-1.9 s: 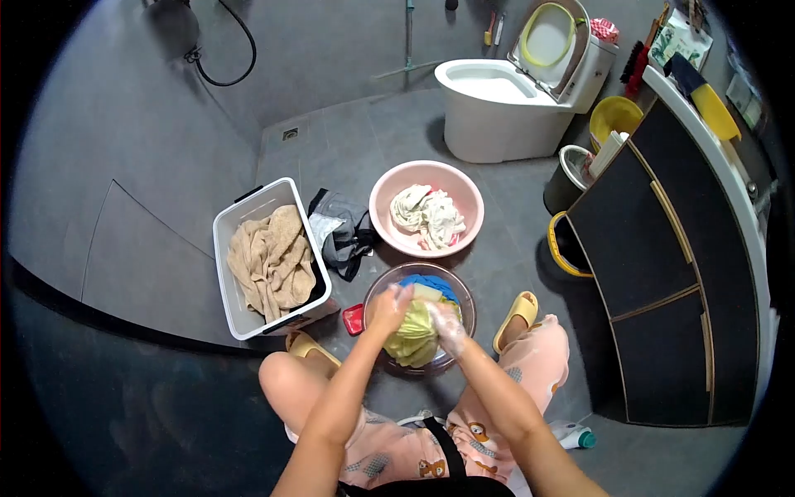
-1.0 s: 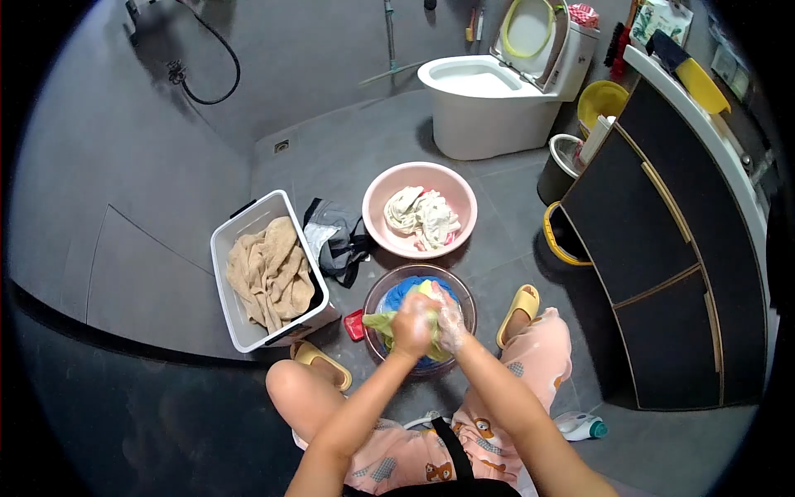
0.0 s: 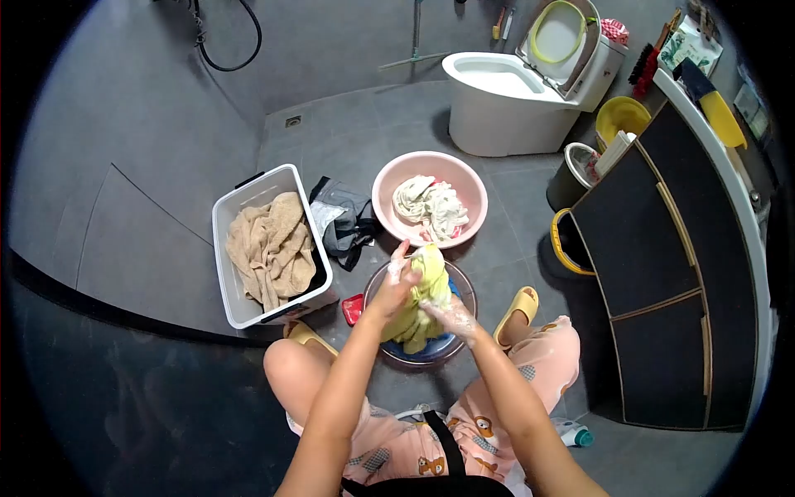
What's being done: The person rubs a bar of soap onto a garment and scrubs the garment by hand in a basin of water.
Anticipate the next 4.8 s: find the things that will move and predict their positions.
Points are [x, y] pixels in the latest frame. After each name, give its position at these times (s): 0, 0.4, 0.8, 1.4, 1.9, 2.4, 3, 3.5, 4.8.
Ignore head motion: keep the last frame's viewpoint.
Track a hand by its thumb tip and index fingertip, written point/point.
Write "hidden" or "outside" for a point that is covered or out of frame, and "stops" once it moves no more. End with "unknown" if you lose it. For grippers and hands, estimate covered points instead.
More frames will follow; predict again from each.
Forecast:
yellow-green garment: [420, 302] [427, 310] [425, 302] [418, 314] [428, 306] [433, 306] [431, 313] [420, 316] [423, 320]
left hand: [421, 272]/[424, 254] [418, 295]/[419, 284] [454, 311]/[441, 306] [412, 273]/[403, 275] [393, 283]/[400, 290] [421, 309]/[416, 293] [432, 296]/[422, 297] [413, 295]/[412, 291] [414, 284]/[412, 295]
right hand: [426, 300]/[422, 293] [457, 282]/[445, 284] [438, 295]/[427, 293] [424, 296]/[420, 286] [448, 287]/[430, 280] [457, 286]/[444, 284] [428, 294]/[422, 292] [436, 288]/[421, 286] [427, 299]/[417, 298]

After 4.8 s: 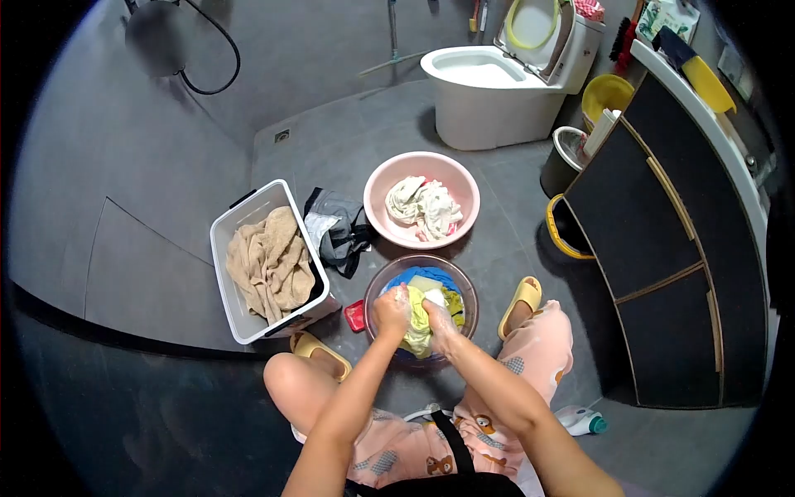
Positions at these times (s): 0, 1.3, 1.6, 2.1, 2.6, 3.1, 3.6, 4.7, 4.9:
left hand: [406, 286]/[406, 297] [392, 297]/[393, 281] [438, 318]/[439, 318] [394, 279]/[391, 293] [405, 300]/[403, 288] [429, 302]/[423, 310] [414, 311]/[407, 323] [457, 331]/[458, 324] [411, 277]/[408, 291]
right hand: [421, 299]/[412, 299] [422, 301]/[415, 295] [421, 294]/[411, 300] [409, 302]/[402, 301] [423, 293]/[413, 294] [421, 297]/[415, 300] [422, 292]/[420, 287] [434, 282]/[419, 287] [425, 290]/[414, 292]

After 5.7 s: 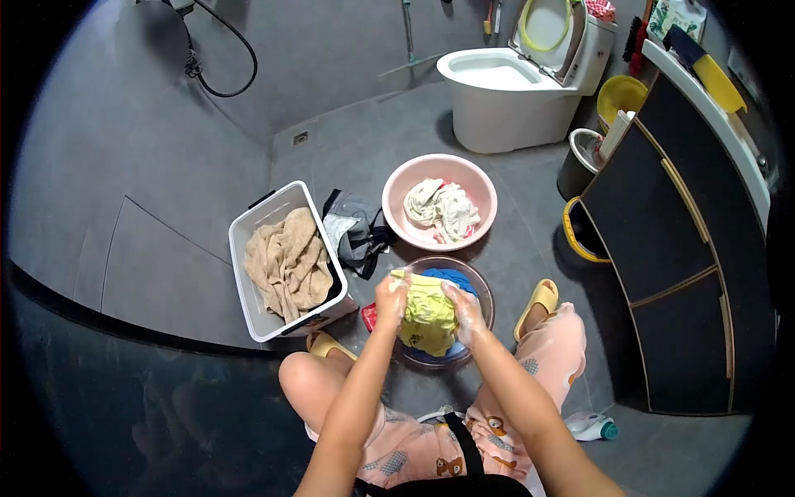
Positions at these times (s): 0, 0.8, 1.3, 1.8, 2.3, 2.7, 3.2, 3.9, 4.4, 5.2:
yellow-green garment: [427, 313] [433, 325] [445, 307] [452, 305] [437, 307] [435, 329] [437, 319] [441, 326] [429, 327] [432, 325]
left hand: [411, 280]/[413, 273] [420, 274]/[418, 295] [429, 282]/[445, 275] [442, 305]/[446, 287] [475, 318]/[464, 313] [428, 296]/[424, 295] [436, 316]/[438, 309] [454, 301]/[444, 310] [427, 277]/[423, 284] [452, 303]/[445, 305]
right hand: [445, 286]/[435, 288] [439, 302]/[429, 304] [440, 301]/[439, 288] [471, 272]/[458, 273] [457, 284]/[440, 287] [439, 297]/[425, 298] [462, 280]/[449, 283] [448, 296]/[438, 301] [439, 288]/[428, 291] [440, 299]/[433, 304]

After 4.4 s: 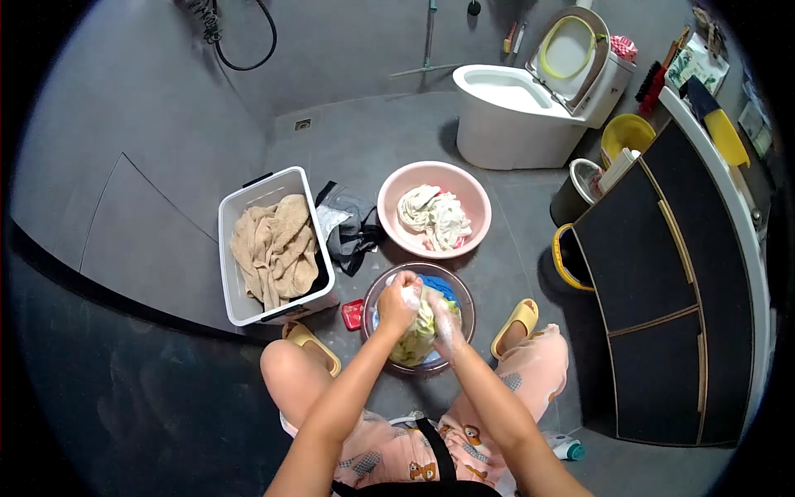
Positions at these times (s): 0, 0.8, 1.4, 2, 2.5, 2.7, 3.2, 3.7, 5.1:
yellow-green garment: [416, 332] [419, 330] [419, 328] [431, 321] [424, 324] [419, 321] [413, 329] [428, 313] [428, 316]
left hand: [421, 282]/[415, 288] [442, 310]/[434, 312] [439, 305]/[429, 311] [427, 307]/[434, 297] [451, 316]/[442, 320] [437, 308]/[427, 312] [457, 342]/[456, 332] [414, 293]/[435, 304] [438, 317]/[437, 300]
right hand: [431, 294]/[418, 295] [431, 305]/[422, 309] [462, 277]/[437, 282] [446, 288]/[434, 290] [434, 306]/[416, 304] [432, 299]/[417, 301] [438, 300]/[422, 306] [449, 299]/[437, 292] [439, 297]/[422, 297]

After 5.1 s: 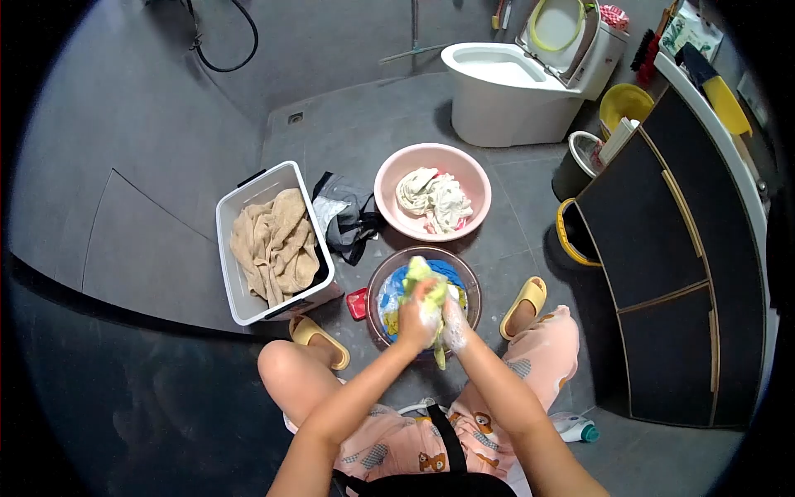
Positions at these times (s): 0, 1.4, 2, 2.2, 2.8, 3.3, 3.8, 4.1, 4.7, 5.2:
yellow-green garment: [429, 302] [422, 314] [427, 303] [424, 307] [418, 318] [416, 303] [421, 319] [418, 307] [429, 307] [422, 317]
left hand: [439, 303]/[436, 286] [415, 274]/[407, 281] [416, 282]/[409, 261] [467, 324]/[462, 313] [412, 273]/[403, 270] [404, 273]/[401, 261] [422, 291]/[416, 288] [405, 283]/[404, 281] [425, 293]/[423, 281] [413, 282]/[408, 281]
right hand: [439, 282]/[422, 283] [426, 288]/[415, 278] [445, 288]/[432, 281] [443, 283]/[428, 282] [422, 288]/[413, 283] [438, 291]/[427, 284] [423, 290]/[411, 285] [431, 285]/[417, 277] [444, 283]/[430, 282] [423, 289]/[411, 286]

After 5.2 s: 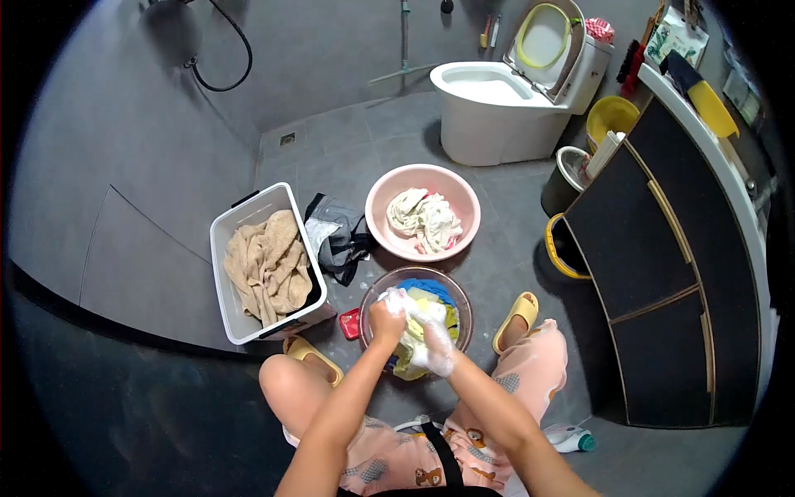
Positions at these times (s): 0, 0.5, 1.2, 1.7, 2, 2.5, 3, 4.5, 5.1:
yellow-green garment: [414, 335] [412, 316] [405, 327] [417, 325] [416, 325] [403, 337] [420, 320] [419, 328] [404, 332]
left hand: [403, 301]/[399, 301] [402, 306]/[399, 291] [431, 317]/[425, 318] [415, 299]/[412, 306] [397, 304]/[401, 292] [439, 320]/[431, 326] [408, 291]/[412, 285] [400, 302]/[405, 284] [443, 328]/[439, 327]
right hand: [413, 309]/[401, 305] [433, 306]/[422, 297] [428, 308]/[416, 308] [442, 290]/[424, 289] [453, 294]/[443, 291] [438, 303]/[420, 304] [442, 294]/[432, 290] [445, 295]/[429, 293] [422, 307]/[413, 307]

